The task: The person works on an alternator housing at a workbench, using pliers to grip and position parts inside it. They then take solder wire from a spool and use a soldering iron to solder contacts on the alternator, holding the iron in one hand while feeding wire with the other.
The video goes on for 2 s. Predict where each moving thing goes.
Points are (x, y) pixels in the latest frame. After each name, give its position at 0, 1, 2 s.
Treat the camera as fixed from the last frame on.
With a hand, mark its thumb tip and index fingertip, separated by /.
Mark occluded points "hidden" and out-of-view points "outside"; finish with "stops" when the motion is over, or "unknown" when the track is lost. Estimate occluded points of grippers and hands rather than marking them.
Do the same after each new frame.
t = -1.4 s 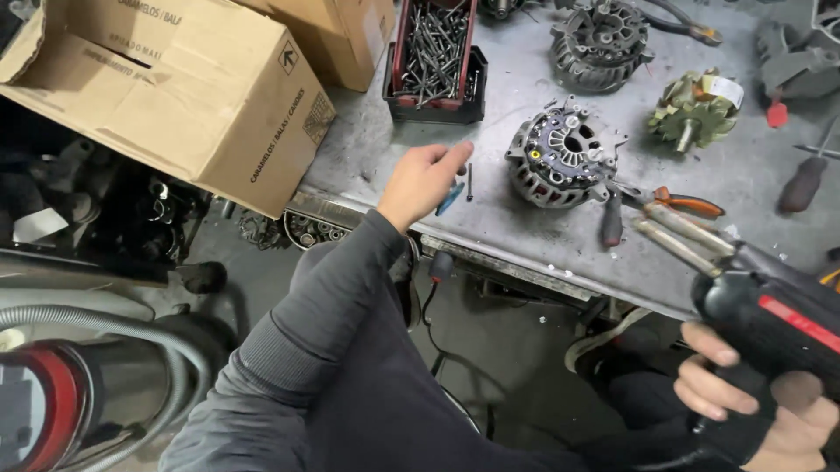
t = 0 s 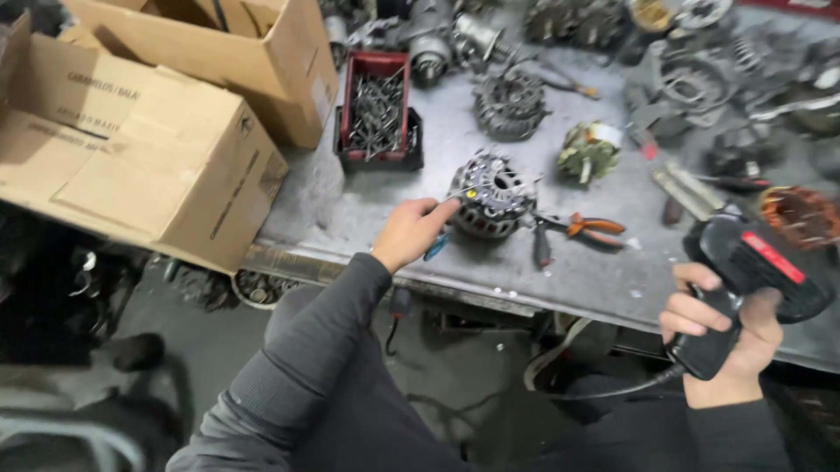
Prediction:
black soldering gun: (742, 269) (684, 316) (613, 307)
right hand: (775, 299)/(714, 271) (704, 349)/(663, 311) (628, 342)/(595, 298)

